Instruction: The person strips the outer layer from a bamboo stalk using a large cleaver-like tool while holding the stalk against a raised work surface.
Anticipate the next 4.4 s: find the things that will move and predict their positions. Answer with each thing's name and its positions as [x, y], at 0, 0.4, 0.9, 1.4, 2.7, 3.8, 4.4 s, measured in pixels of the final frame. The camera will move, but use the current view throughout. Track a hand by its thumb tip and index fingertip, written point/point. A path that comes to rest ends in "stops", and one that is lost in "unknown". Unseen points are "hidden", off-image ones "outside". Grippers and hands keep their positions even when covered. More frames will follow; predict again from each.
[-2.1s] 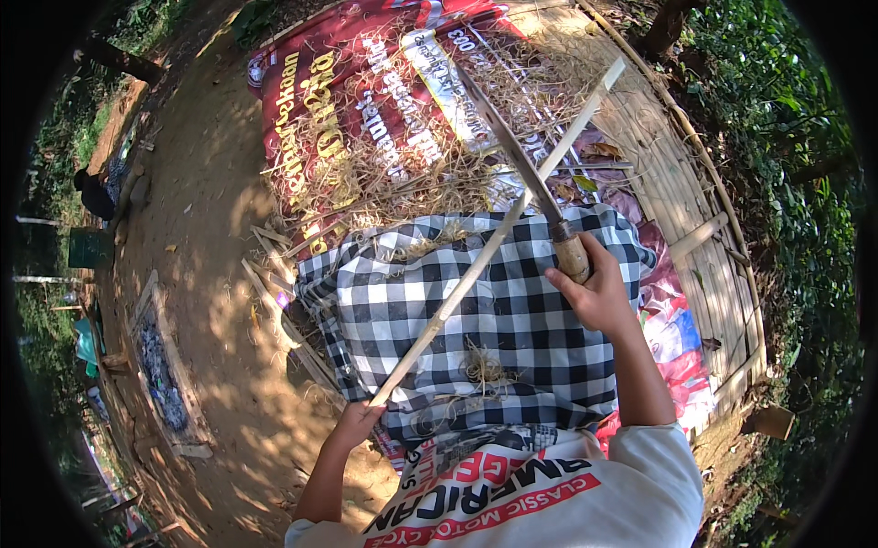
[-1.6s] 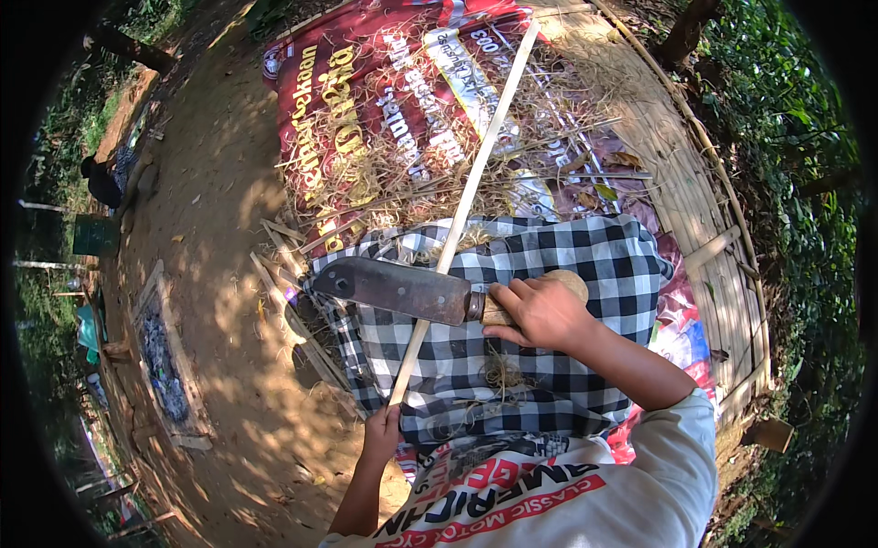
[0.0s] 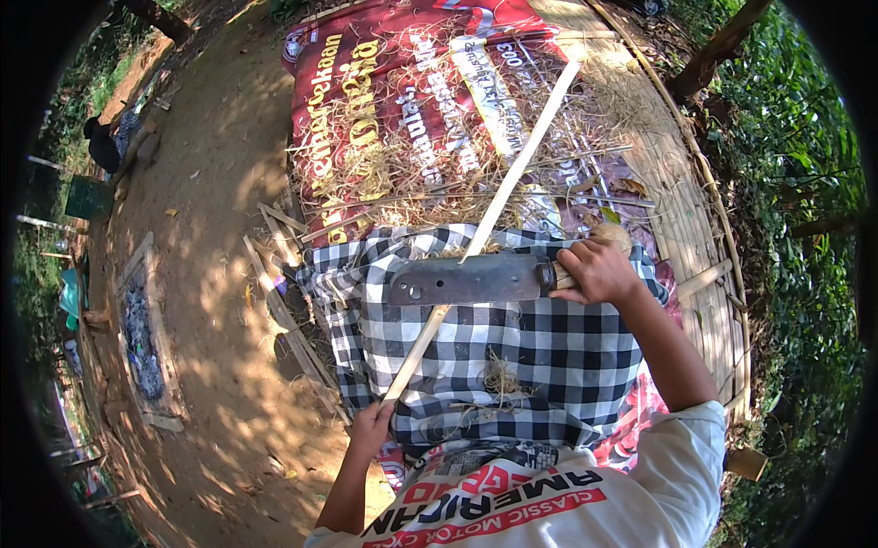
cleaver with wooden handle: [501, 278] [449, 280] [557, 158] [575, 156] [556, 186] [521, 238] [540, 234]
long bamboo strip: [488, 223] [460, 216] [452, 229] [464, 220] [492, 230] [481, 255] [497, 266]
left hand: [391, 405]/[390, 405] [389, 402]/[388, 400] [389, 413]/[387, 422] [380, 414]/[379, 431] [372, 407]/[360, 419] [370, 410]/[356, 418] [367, 408]/[352, 417]
right hand: [551, 294]/[571, 262] [497, 306]/[522, 274] [586, 204]/[608, 197] [600, 209]/[620, 209] [601, 230]/[567, 273] [572, 277]/[545, 323] [587, 272]/[554, 315]

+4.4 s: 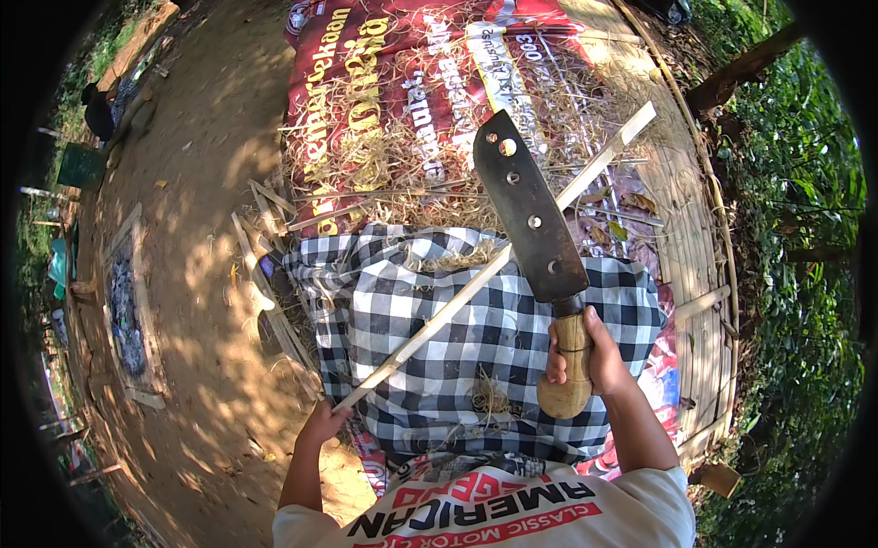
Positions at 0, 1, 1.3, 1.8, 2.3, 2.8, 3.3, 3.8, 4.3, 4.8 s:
cleaver with wooden handle: [547, 253] [583, 258] [602, 249] [557, 265] [560, 265] [594, 243] [606, 244] [547, 283] [588, 244] [546, 263]
long bamboo strip: [492, 267] [503, 258] [508, 254] [493, 246] [492, 265] [499, 274] [508, 265] [496, 272] [502, 259] [502, 250]
right hand: [594, 301]/[553, 340] [583, 358]/[591, 343] [593, 356]/[598, 341] [566, 363]/[580, 349] [574, 358]/[581, 340] [604, 337]/[614, 326] [592, 342]/[604, 331] [577, 366]/[582, 350] [582, 343]/[591, 331] [553, 364]/[559, 346]

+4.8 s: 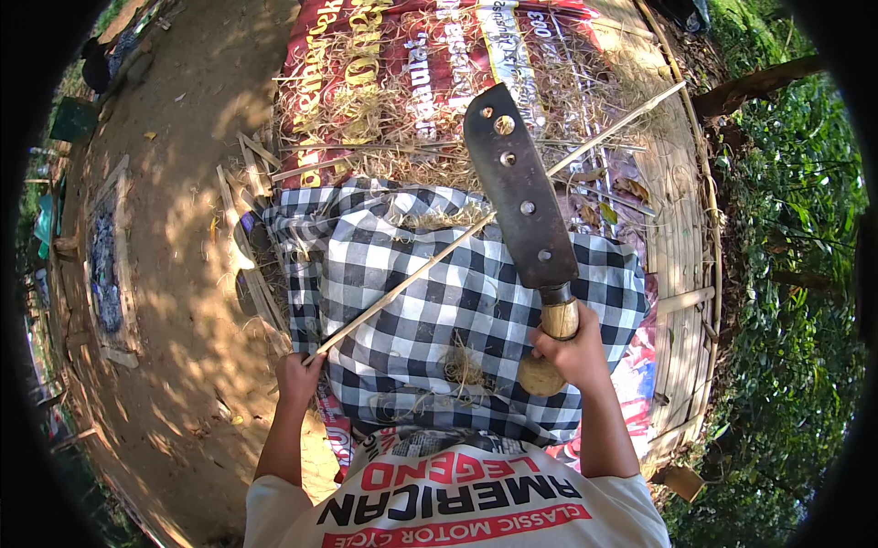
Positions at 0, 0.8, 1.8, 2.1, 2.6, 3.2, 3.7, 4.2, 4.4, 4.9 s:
cleaver with wooden handle: [535, 230] [543, 209] [555, 201] [578, 195] [558, 195] [472, 252] [484, 251] [485, 252] [553, 217] [467, 282]
long bamboo strip: [488, 219] [489, 205] [481, 185] [487, 192] [488, 186] [483, 195] [494, 194] [498, 189] [491, 190] [483, 197]
left hand: [324, 354]/[309, 366] [337, 348]/[316, 362] [334, 345]/[310, 360] [334, 346]/[309, 361] [341, 342]/[314, 357] stops
right hand: [532, 336]/[540, 319] [539, 318]/[549, 302] [545, 307]/[554, 290] [561, 297]/[569, 285] [541, 309]/[548, 289] [501, 340]/[503, 312] [501, 346]/[505, 325] [500, 354]/[504, 333] [534, 326]/[545, 311] [488, 384]/[489, 358]

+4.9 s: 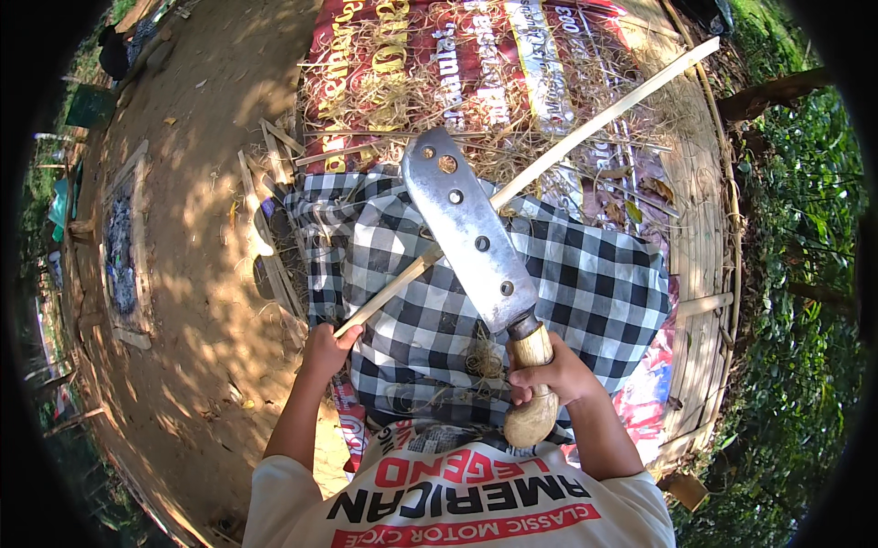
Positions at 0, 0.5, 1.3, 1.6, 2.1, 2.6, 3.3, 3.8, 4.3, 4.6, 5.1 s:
cleaver with wooden handle: [494, 274] [490, 276] [582, 226] [585, 227] [582, 248] [484, 236] [493, 253] [655, 155] [555, 214] [672, 191] [469, 226]
long bamboo strip: [510, 190] [516, 194] [510, 178] [503, 184] [493, 204] [508, 195] [492, 187] [495, 194] [490, 176] [494, 179] [486, 192]
left hand: [363, 327]/[335, 343] [363, 326]/[338, 342] [365, 324]/[338, 341] [357, 320]/[338, 343] [349, 319]/[330, 326] [360, 335]/[339, 355] [362, 341]/[346, 364] [371, 348]/[349, 370] [373, 347]/[359, 366] stops
right hand: [510, 379]/[512, 352] [514, 367]/[521, 348] [562, 336]/[572, 319] [574, 339]/[583, 299] [571, 331]/[561, 315] [541, 336]/[552, 301] [582, 267]/[579, 255] [680, 227]/[685, 224] [618, 270]/[622, 257] [660, 274]/[672, 270] [549, 256]/[544, 236]

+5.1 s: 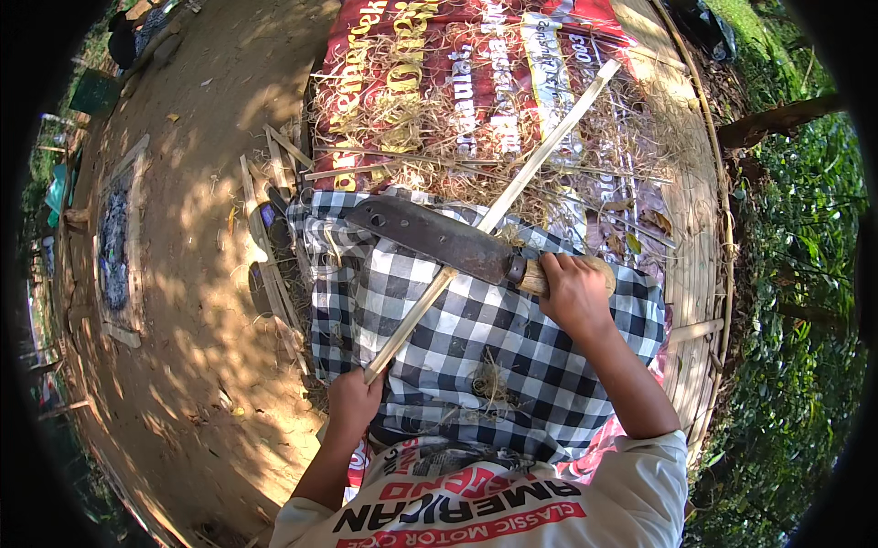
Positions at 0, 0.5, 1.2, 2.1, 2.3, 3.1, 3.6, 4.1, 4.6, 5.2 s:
cleaver with wooden handle: [477, 255] [586, 185] [594, 165] [572, 174] [613, 161] [732, 181] [667, 191] [506, 234] [580, 195] [570, 163]
long bamboo strip: [491, 219] [506, 229] [505, 216] [499, 200] [505, 204] [522, 194] [512, 211] [480, 199] [486, 215] [484, 221]
left hand: [381, 372]/[367, 385] [384, 367]/[368, 380] [381, 362]/[368, 374] [370, 362]/[356, 376] [370, 364]/[356, 378] [371, 363]/[354, 372] [361, 370]/[355, 368] [351, 383]/[345, 394] stops
right hand: [552, 286]/[549, 267] [641, 236]/[644, 226] [651, 212]/[655, 199] [638, 229]/[639, 211] [668, 204]/[672, 199] [735, 245]/[740, 242] [680, 278]/[693, 263] [577, 274]/[581, 255] [633, 235]/[642, 219] [622, 209]/[629, 196]

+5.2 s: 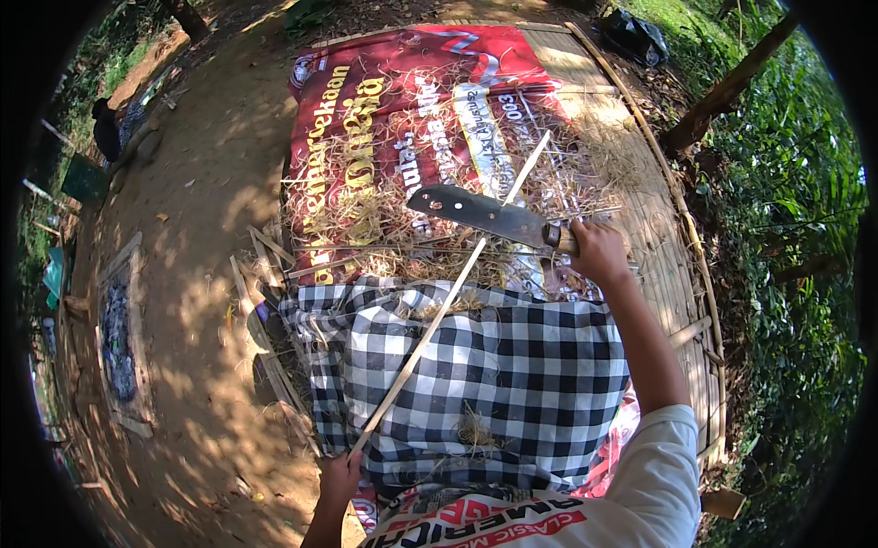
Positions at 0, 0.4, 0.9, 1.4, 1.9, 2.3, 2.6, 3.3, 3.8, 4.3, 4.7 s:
cleaver with wooden handle: [513, 223] [469, 278] [472, 255] [511, 213] [576, 191] [490, 285] [611, 196] [522, 283] [680, 223] [563, 225] [469, 310]
long bamboo strip: [454, 290] [441, 304] [446, 283] [463, 272] [476, 285] [462, 304] [490, 292] [480, 304] [468, 265] [451, 274] [466, 282]
left hand: [359, 452]/[354, 462] [358, 452]/[355, 461] [356, 449]/[351, 459] [356, 441]/[349, 452] [362, 431]/[356, 438] [358, 433]/[351, 443] [360, 430]/[352, 437] [356, 432]/[346, 440] [356, 439]/[349, 450] [362, 446]/[349, 443] [357, 447]/[350, 451]
right hand: [569, 251]/[572, 238] [542, 277]/[539, 269] [545, 278]/[543, 266] [575, 248]/[574, 238] [623, 230]/[628, 224] [568, 276]/[565, 266] [649, 241]/[656, 229] [591, 287]/[588, 280] [678, 282]/[684, 276] [599, 297]/[608, 280] [542, 307]/[539, 298]

